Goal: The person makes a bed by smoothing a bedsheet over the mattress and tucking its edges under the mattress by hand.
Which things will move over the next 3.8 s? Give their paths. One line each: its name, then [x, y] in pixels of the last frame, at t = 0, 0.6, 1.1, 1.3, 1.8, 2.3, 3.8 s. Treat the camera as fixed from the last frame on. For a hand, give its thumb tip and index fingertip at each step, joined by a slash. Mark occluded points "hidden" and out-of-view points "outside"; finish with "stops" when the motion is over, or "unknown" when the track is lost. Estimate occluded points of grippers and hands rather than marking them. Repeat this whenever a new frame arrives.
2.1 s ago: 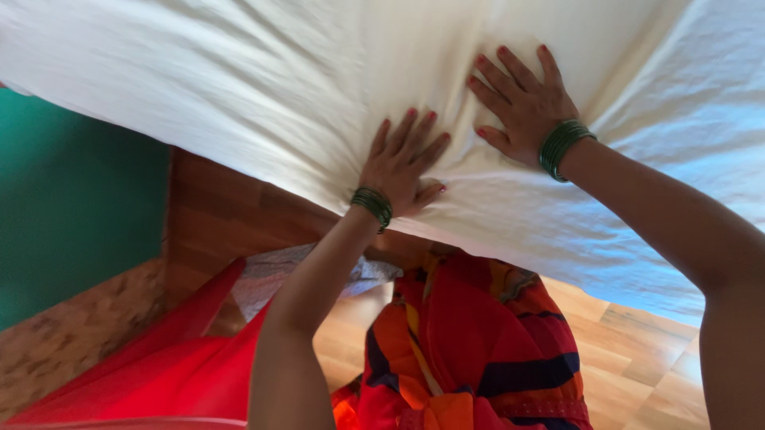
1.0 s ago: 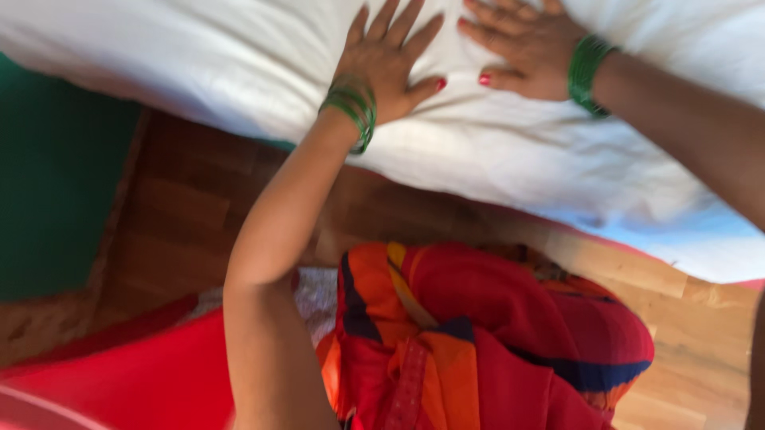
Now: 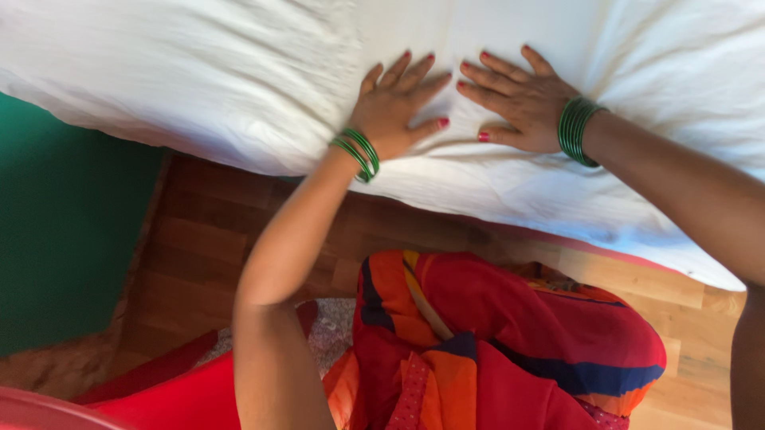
white bedsheet: [454, 90] [400, 82] [380, 61] [387, 80] [397, 29] [396, 26] [408, 46]
left hand: [444, 129]/[443, 72] [330, 81]/[297, 42] [314, 84]/[291, 53] [310, 87]/[290, 57] [318, 72]/[292, 38] [218, 51]/[159, 43] [276, 13]/outside
right hand: [484, 136]/[461, 84] [484, 134]/[461, 84] [396, 11]/outside [347, 37]/outside [337, 104]/[314, 57] [330, 102]/[307, 56] outside

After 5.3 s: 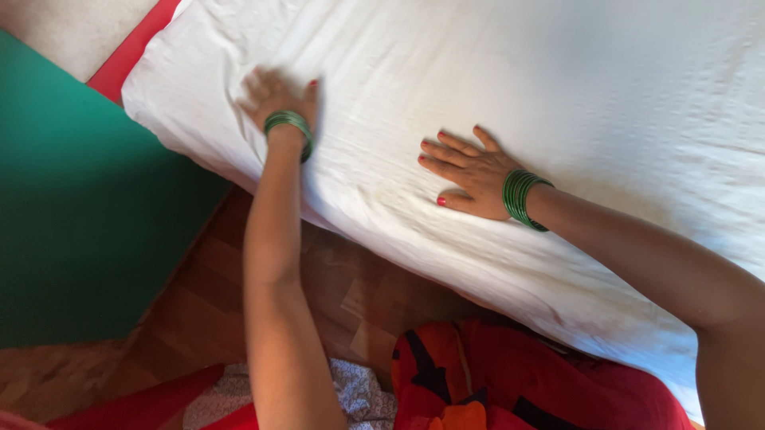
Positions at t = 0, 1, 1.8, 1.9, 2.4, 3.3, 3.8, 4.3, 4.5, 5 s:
white bedsheet: [490, 125] [438, 184] [423, 85] [424, 84] [403, 77] [383, 52] [372, 62] [343, 56] [337, 57] [336, 60]
left hand: [316, 81]/[275, 64] [272, 115]/[231, 101] [210, 68]/[180, 53] [201, 76]/[172, 64] [189, 78]/[151, 69] [183, 61]/[151, 51] [182, 64]/[148, 53] [173, 72]/[144, 64] [172, 70]/[143, 61] [162, 66]/[148, 65]
right hand: [439, 200]/[422, 159] [445, 201]/[426, 160] [449, 200]/[427, 155] [449, 192]/[425, 150] [365, 12]/outside [297, 78]/[291, 41] [283, 21]/outside [182, 65]/[169, 46] [174, 60]/[161, 42] [156, 54]/[166, 54]

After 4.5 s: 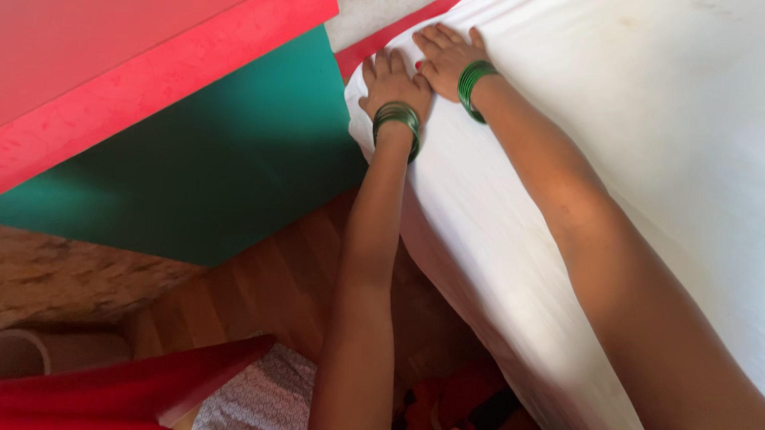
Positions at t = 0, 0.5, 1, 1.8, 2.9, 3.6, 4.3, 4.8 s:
white bedsheet: [610, 155] [603, 155] [593, 154] [604, 170] [613, 171] [612, 174] [598, 167] [625, 194]
left hand: [416, 73]/[391, 48] [407, 62]/[390, 51] [398, 61]/[390, 54] [389, 143]/[374, 121] [386, 142]/[367, 161] [375, 135]/[372, 122] stops
right hand: [423, 63]/[418, 34] [410, 47]/[415, 48] [406, 62]/[411, 40] [427, 151]/[423, 105] [428, 146]/[426, 103] [428, 150]/[426, 105] [426, 153]/[419, 105] [407, 196]/[394, 175]

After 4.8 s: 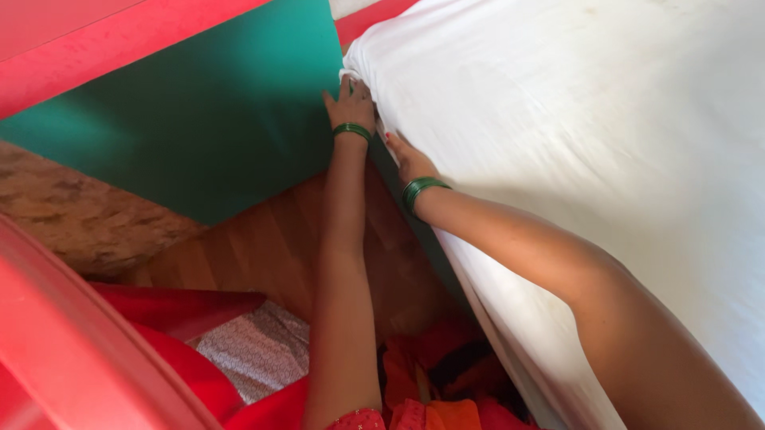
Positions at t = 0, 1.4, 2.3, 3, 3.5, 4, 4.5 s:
white bedsheet: [580, 161] [551, 197] [561, 181] [643, 207] [630, 220] [626, 269] [633, 309]
left hand: [366, 100]/[366, 90] [375, 118]/[376, 103] [400, 164]/[404, 152] [406, 176]/[405, 164] [424, 169]/[408, 148] [420, 173]/[415, 157] [429, 223]/[437, 216]
right hand: [393, 154]/[383, 136] [412, 174]/[389, 161] [432, 197]/[416, 179] [529, 163]/[543, 122] [456, 221]/[459, 169] [454, 230]/[450, 176] [460, 224]/[455, 183]

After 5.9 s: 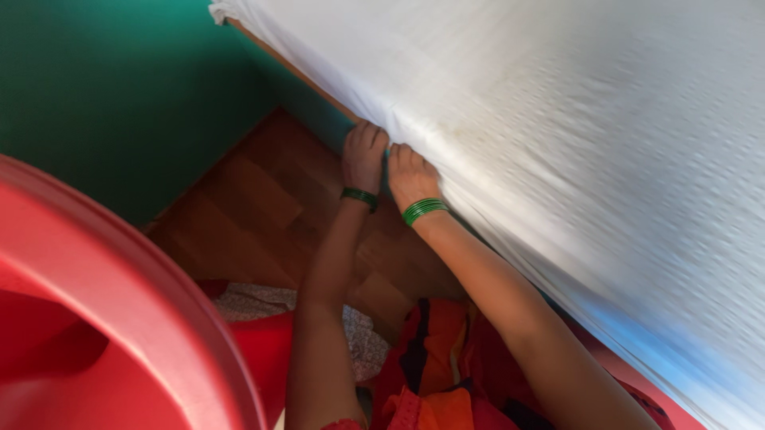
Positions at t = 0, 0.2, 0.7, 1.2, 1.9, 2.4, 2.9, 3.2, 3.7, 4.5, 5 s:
white bedsheet: [550, 137] [560, 148] [589, 160] [594, 159] [599, 154] [611, 149] [586, 156] [602, 163] [635, 166] [655, 193] [706, 195]
left hand: [384, 142]/[384, 138] [384, 136]/[383, 134] [381, 142]/[383, 137] [379, 147]/[383, 133] [537, 122]/[538, 82] [547, 148]/[545, 101] [549, 154]/[546, 106] [549, 154]/[545, 108] [608, 213]/[622, 161] [610, 218]/[626, 166] [643, 222]/[647, 180]
right hand: [399, 165]/[398, 142] [403, 176]/[397, 146] [425, 201]/[425, 168] [438, 225]/[436, 189] [545, 194]/[538, 152] [546, 241]/[536, 189] [619, 212]/[622, 168] [594, 268]/[591, 216] [637, 234]/[652, 177] [635, 274]/[645, 225] [635, 277]/[642, 227]

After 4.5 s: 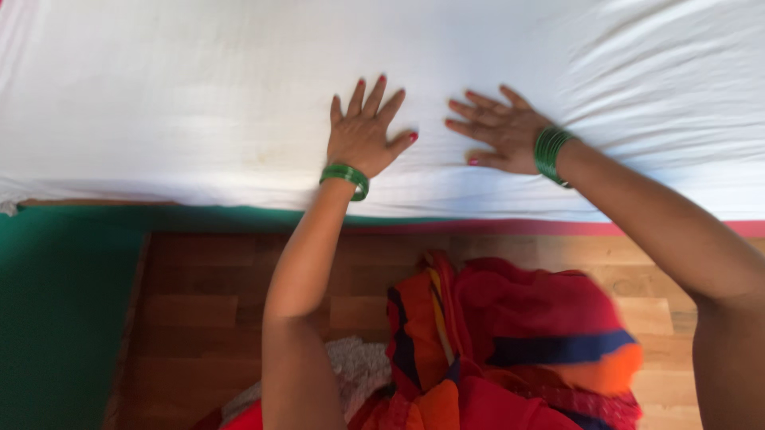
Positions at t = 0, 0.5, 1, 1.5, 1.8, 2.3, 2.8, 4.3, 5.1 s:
white bedsheet: [430, 96] [462, 71] [474, 78] [465, 102] [466, 106] [454, 101] [443, 111] [436, 123] [417, 118]
left hand: [416, 135]/[400, 91] [442, 120]/[426, 88] [464, 150]/[443, 108] [466, 151]/[445, 112] [471, 159]/[451, 117] [464, 192]/[468, 129] [444, 215]/[476, 169] [441, 192]/[457, 175] [409, 211]/[403, 191]
right hand: [468, 159]/[447, 120] [470, 161]/[447, 124] [478, 134]/[458, 105] [500, 115]/[482, 79] [501, 166]/[475, 127] [497, 190]/[482, 134] [497, 187]/[492, 139] [487, 220]/[472, 195] [475, 211]/[462, 189]

